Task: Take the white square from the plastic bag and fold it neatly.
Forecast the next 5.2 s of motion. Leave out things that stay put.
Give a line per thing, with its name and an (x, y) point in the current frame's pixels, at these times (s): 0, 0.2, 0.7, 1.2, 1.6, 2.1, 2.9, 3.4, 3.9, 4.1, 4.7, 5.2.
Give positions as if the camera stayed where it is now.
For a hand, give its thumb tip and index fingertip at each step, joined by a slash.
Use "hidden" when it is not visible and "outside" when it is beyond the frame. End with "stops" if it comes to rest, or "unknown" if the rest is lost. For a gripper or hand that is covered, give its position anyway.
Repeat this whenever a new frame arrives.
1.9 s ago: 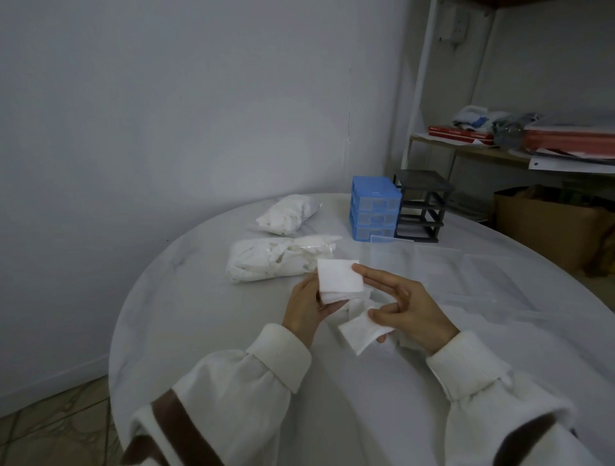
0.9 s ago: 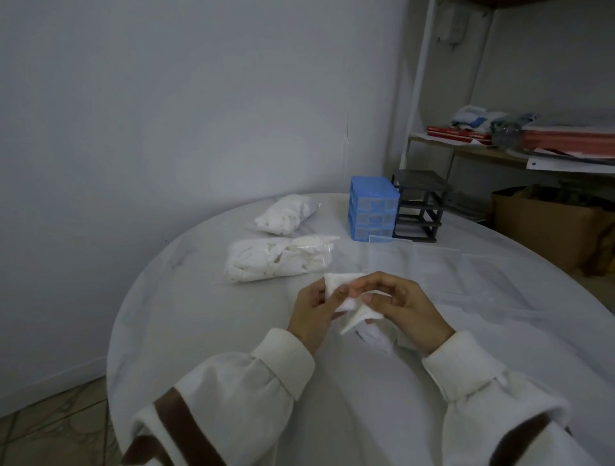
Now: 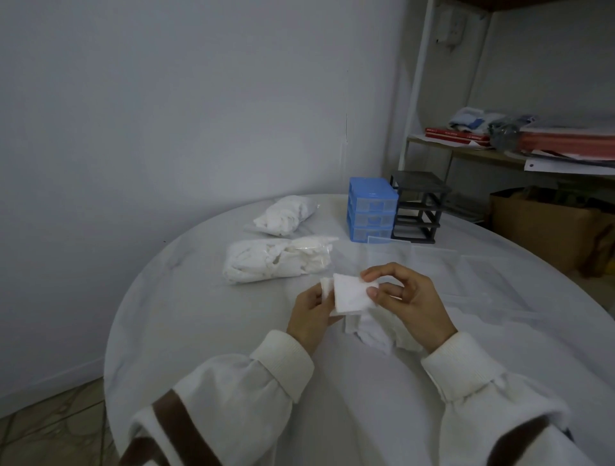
stack of white cotton squares: (329, 290) (335, 291) (349, 297) (347, 293) (326, 281) (326, 280) (332, 284) (351, 291) (354, 291) (351, 293) (336, 287) (338, 289)
white cotton square: hidden hidden hidden (375, 329) (374, 325) (371, 310) (354, 289) (355, 291) hidden hidden hidden hidden
white cotton square: hidden hidden hidden hidden hidden hidden hidden hidden hidden hidden (409, 329) (395, 286)
left hand: (340, 289)/(350, 283) (342, 283)/(357, 282) (351, 284)/(360, 282) (342, 288)/(351, 278) (322, 278)/(322, 266) (321, 278)/(322, 266) (339, 287)/(353, 279) (332, 270)/(350, 275) (350, 285)/(358, 278) (347, 285)/(354, 280) (328, 278)/(335, 278) (332, 281)/(338, 278)
right hand: (366, 290)/(364, 284) (366, 292)/(365, 286) (360, 296)/(358, 291) (367, 298)/(360, 293) (368, 327)/(362, 305) (366, 301)/(372, 298) (362, 299)/(356, 279) (361, 299)/(354, 279) (364, 294)/(361, 286) (374, 296)/(367, 292) (397, 317)/(390, 314) (403, 275)/(394, 278)

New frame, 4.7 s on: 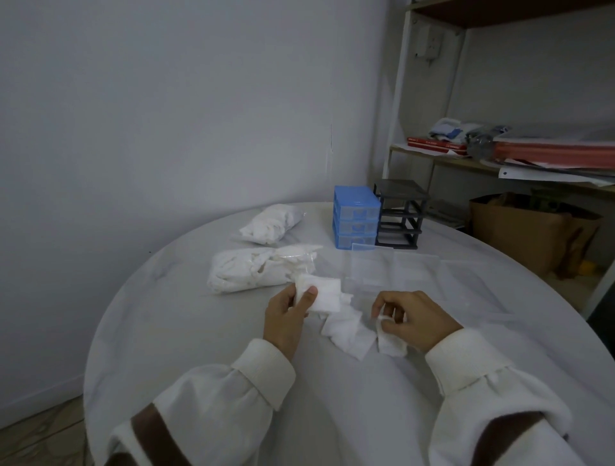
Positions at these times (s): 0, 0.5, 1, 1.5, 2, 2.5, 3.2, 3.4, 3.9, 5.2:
stack of white cotton squares: (319, 294) (321, 296) (317, 296) (321, 299) (336, 301) (338, 302) (374, 262) (380, 259) (369, 272) (364, 268)
white cotton square: (390, 333) (375, 292) (351, 296) (342, 295) hidden hidden hidden hidden hidden hidden
left hand: (312, 286)/(318, 285) (315, 288)/(321, 285) (325, 294)/(332, 289) (327, 296)/(338, 286) (325, 280)/(337, 284) (338, 298)/(341, 286) (340, 264)/(346, 254) (345, 269)/(359, 258) (357, 284)/(363, 270) (356, 275)/(357, 258)
right hand: (379, 323)/(372, 319) (383, 281)/(374, 284) (359, 298)/(357, 287) (351, 300)/(346, 280) (344, 311)/(341, 289) (346, 300)/(356, 285) (386, 260)/(388, 252) (392, 255)/(392, 248) (382, 267)/(379, 264) (377, 268)/(368, 268)

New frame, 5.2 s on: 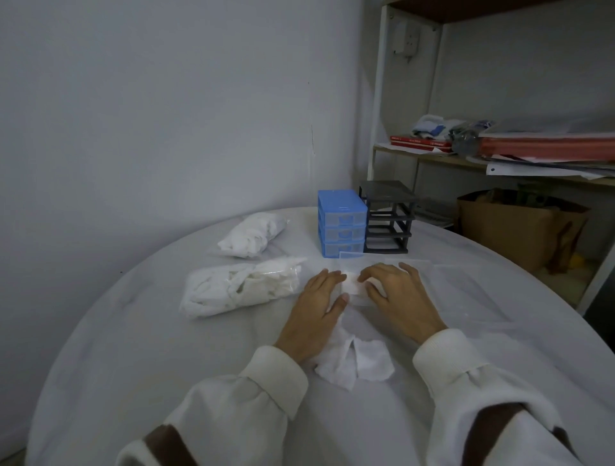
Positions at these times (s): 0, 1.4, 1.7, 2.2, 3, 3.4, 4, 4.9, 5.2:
stack of white cotton squares: (354, 283) (347, 299) stops
white cotton square: hidden (321, 312) (316, 304) (318, 307) (332, 309) (340, 310) (322, 303) (323, 314) (324, 321)
white cotton square: hidden (371, 321) (374, 338) (344, 311) (345, 311) (342, 310) hidden hidden hidden
white cotton square: hidden hidden (345, 397) (345, 397) (345, 397) (345, 397) (363, 408) (332, 350) (326, 345)
left hand: (345, 289)/(345, 269) (316, 309)/(318, 304) (309, 299)/(308, 303) (330, 317)/(336, 301) (321, 286)/(338, 299) (333, 302)/(340, 290) (316, 299)/(313, 301) (327, 306)/(339, 307) (322, 304)/(336, 304)
right hand: (368, 280)/(358, 279) (373, 302)/(366, 311) (368, 315)/(361, 330) (347, 306)/(350, 300) (347, 308)/(356, 277) (346, 300)/(353, 298) (355, 374)/(357, 362) (342, 316)/(339, 302) (340, 316)/(336, 298)

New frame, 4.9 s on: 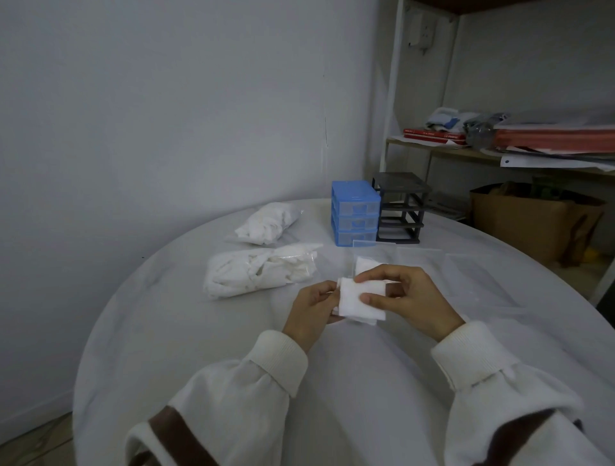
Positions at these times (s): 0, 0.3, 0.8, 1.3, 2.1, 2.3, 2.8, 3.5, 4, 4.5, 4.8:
white cotton square: (338, 296) (338, 302) (357, 296) (345, 289) (319, 280) (317, 280) (333, 292) (338, 297) (350, 294) (332, 289) (336, 286)
white cotton square: (363, 321) (363, 321) (363, 321) (363, 321) (348, 302) (354, 292) (363, 278) (355, 293) (353, 290) (346, 281) (375, 272)
left hand: (342, 288)/(353, 289) (338, 287)/(351, 287) (347, 282)/(354, 283) (338, 281)/(342, 281) (310, 272)/(314, 273) (309, 273)/(313, 274) (333, 284)/(335, 281) (334, 285)/(348, 282) (338, 282)/(347, 278) (322, 276)/(331, 268) (322, 279)/(323, 271)
right hand: (357, 297)/(355, 283) (356, 297)/(352, 279) (353, 297)/(351, 276) (362, 292)/(363, 284) (354, 298)/(356, 294) (358, 298)/(357, 284) (358, 280)/(352, 262) (348, 297)/(357, 293) (345, 303)/(356, 289) (352, 296)/(354, 282) (380, 279)/(390, 258)

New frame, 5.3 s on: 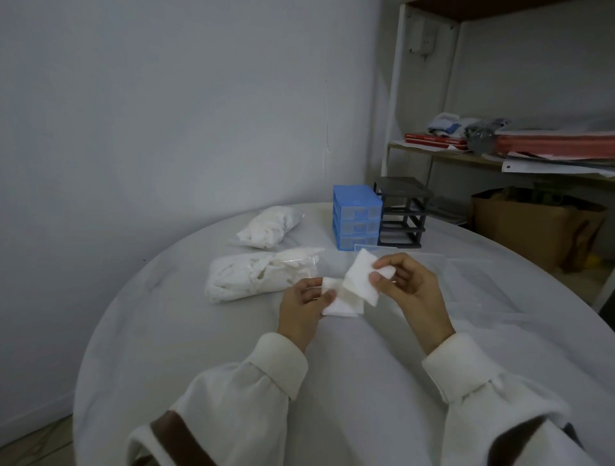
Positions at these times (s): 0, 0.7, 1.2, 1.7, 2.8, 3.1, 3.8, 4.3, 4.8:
white cotton square: (341, 300) (336, 295) (336, 303) (351, 297) (387, 275) (400, 252) (377, 260) (367, 262) (367, 264)
white cotton square: (368, 277) (357, 293) (356, 296) hidden hidden hidden hidden hidden hidden
left hand: (333, 291)/(329, 281) (340, 286)/(352, 278) (335, 281)/(350, 279) (346, 283)/(355, 280) (347, 291)/(354, 285) (352, 282)/(370, 278) (378, 275)/(381, 271) (377, 276)/(382, 271) (345, 258)/(361, 245)
right hand: (368, 278)/(374, 271) (355, 293)/(362, 288) (353, 303)/(369, 281) (354, 296)/(368, 277) (402, 267)/(397, 269) (411, 253)/(408, 242) (393, 257)/(384, 251) (383, 257)/(373, 261) (386, 256)/(371, 255)

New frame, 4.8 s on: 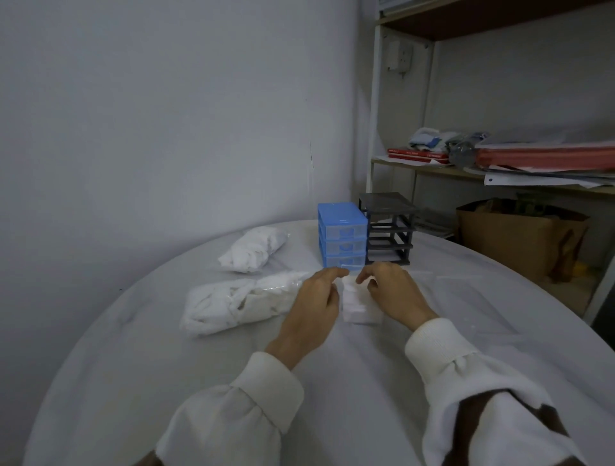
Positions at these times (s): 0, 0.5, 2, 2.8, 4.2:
long plastic bag of white squares: (241, 302) (247, 298) (254, 309) (255, 309) (230, 312)
bunch of white cotton squares: hidden hidden (288, 306) (291, 305) (370, 338)
left hand: (330, 282)/(346, 268) (274, 308)/(252, 263) (258, 317)/(261, 297) (258, 315)/(263, 295) (286, 345)/(287, 330)
right hand: (374, 277)/(358, 276) (316, 293)/(302, 285) (296, 310)/(286, 293) (281, 302)/(282, 286) (353, 317)/(353, 309)

